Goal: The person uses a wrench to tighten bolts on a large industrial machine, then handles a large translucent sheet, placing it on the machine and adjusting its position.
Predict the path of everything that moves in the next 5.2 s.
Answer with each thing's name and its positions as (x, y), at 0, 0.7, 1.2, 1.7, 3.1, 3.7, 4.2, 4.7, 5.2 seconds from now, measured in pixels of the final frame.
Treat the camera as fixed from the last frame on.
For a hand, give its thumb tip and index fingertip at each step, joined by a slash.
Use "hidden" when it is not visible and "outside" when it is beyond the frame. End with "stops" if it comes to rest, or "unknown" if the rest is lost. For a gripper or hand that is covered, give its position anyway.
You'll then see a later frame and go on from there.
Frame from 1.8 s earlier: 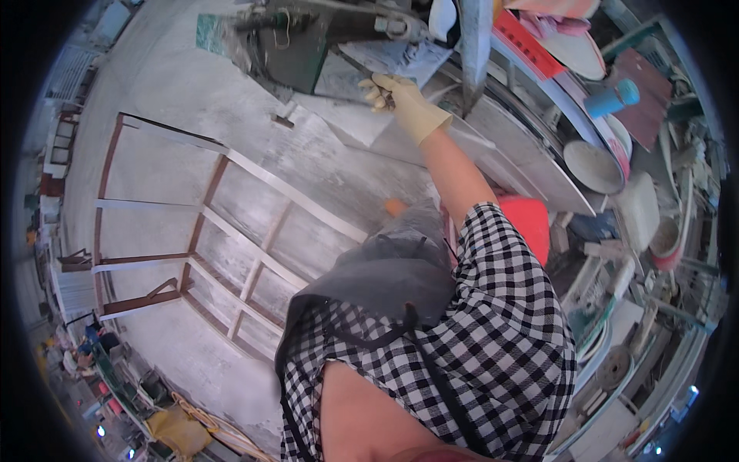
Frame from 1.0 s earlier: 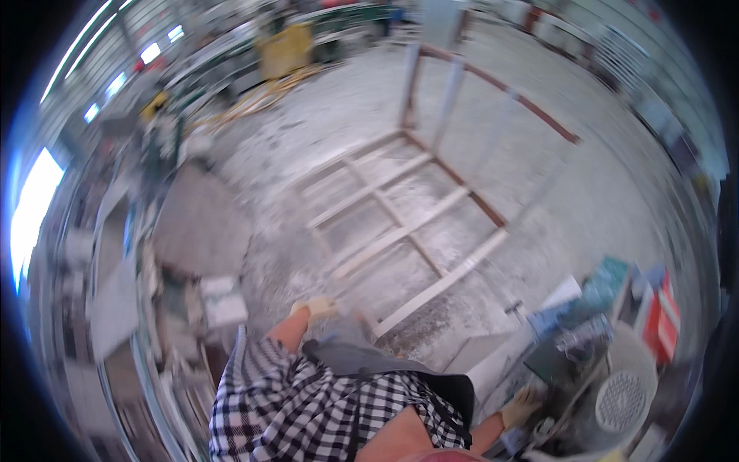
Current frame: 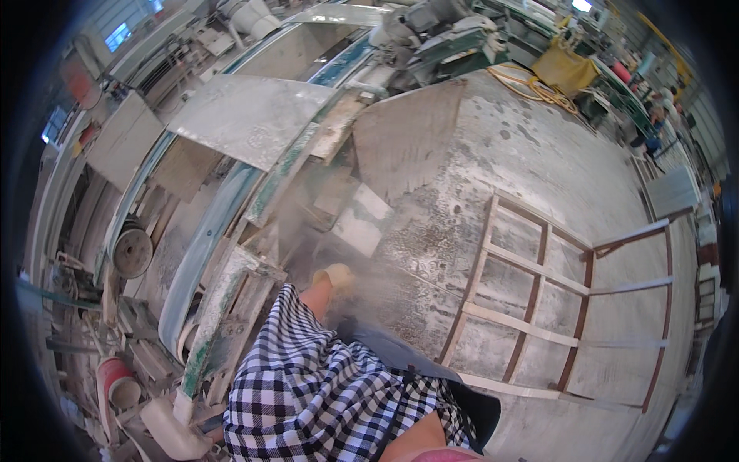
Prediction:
polished grey-white marble slab: (251, 118) (251, 118) (251, 118) (251, 118) (252, 131) (254, 132) (248, 124) (247, 119) (239, 127)
left hand: (354, 282)/(349, 285) (290, 292)/(296, 298) (292, 236)/(299, 237) (224, 168)/(233, 167) (223, 152)/(228, 156) (218, 154)/(229, 159) (210, 150)/(216, 150) (208, 146)/(214, 148) (201, 158)/(206, 160)
right hand: (487, 376)/(484, 375) (467, 270)/(461, 274) (447, 238)/(443, 247) (412, 198)/(410, 208) (327, 185)/(327, 197) (326, 185)/(321, 203) (289, 144)/(284, 154) (281, 142)/(283, 146) (268, 146)/(273, 152)

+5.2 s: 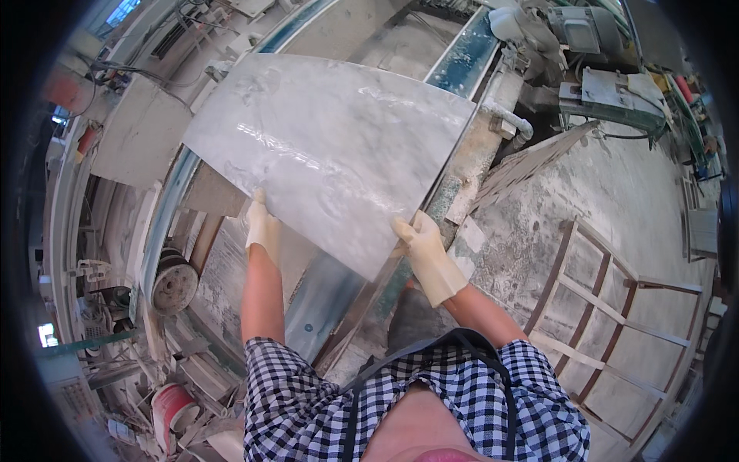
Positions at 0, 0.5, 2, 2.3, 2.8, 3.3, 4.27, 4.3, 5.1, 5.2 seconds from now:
polished grey-white marble slab: (323, 150) (327, 168) (331, 159) (332, 161) (353, 168) (378, 167) (330, 157) stops
left hand: (259, 185)/(266, 184) (286, 214)/(296, 208) (299, 225)/(308, 225) (297, 224)/(306, 224) (283, 228)/(289, 226) (264, 232)/(272, 227) (298, 224)/(307, 224) (299, 224)/(308, 224) (297, 222)/(304, 218) (297, 221)/(304, 218)
right hand: (395, 216)/(397, 218) (417, 248)/(417, 247) (426, 248)/(437, 264) (427, 251)/(437, 265) (420, 253)/(420, 263) (401, 261)/(407, 271) (431, 246)/(434, 259) stops

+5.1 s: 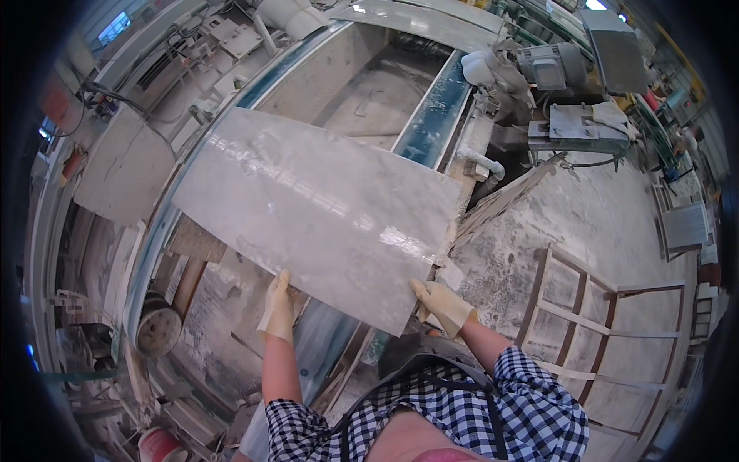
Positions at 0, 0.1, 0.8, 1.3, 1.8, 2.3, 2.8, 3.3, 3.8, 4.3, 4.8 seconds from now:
polished grey-white marble slab: (315, 210) (317, 210) (316, 210) (316, 210) (315, 209) (311, 210) (311, 208) (309, 208) (307, 207) (300, 212) (306, 207)
left hand: (284, 269)/(290, 265) (284, 269)/(290, 265) (284, 269)/(288, 264) (283, 269)/(289, 265) (281, 269)/(287, 266) (279, 268)/(285, 263) (277, 268)/(284, 263) (275, 267)/(282, 264) (273, 265)/(280, 261) (264, 245)/(270, 239) (271, 242)/(277, 236)
right hand: (415, 283)/(416, 298) (415, 283)/(416, 297) (414, 283)/(419, 303) (415, 284)/(420, 302) (411, 282)/(414, 300) (408, 283)/(410, 298) (406, 281)/(408, 300) (403, 280)/(406, 299) (400, 280)/(403, 296) (395, 275)/(391, 282) (418, 262)/(417, 275)

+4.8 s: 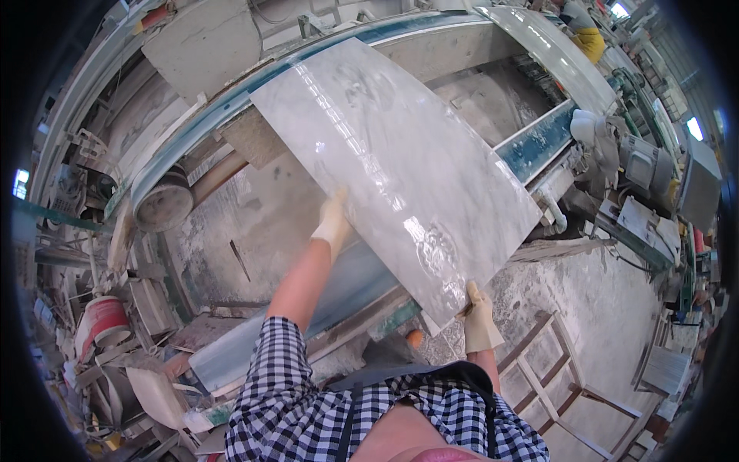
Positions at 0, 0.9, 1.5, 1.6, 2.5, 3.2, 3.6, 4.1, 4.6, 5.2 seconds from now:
polished grey-white marble slab: (396, 173) (383, 156) (424, 157) (429, 157) (601, 352) (613, 321) (636, 271) (645, 224) (651, 174) (635, 116)
left hand: (342, 187)/(348, 184) (316, 170)/(327, 174) (309, 179)/(320, 176) (306, 183)/(322, 180) (532, 286)/(524, 300) (571, 273)/(554, 291) unknown
right hand: (471, 280)/(461, 290) (463, 119)/(477, 131) (521, 83)/(528, 110) (543, 109)/(544, 131) outside (596, 406)/(580, 415) (645, 342)/(634, 349) (664, 276)/(659, 283) (676, 226)/(673, 232) (667, 152)/(666, 157)

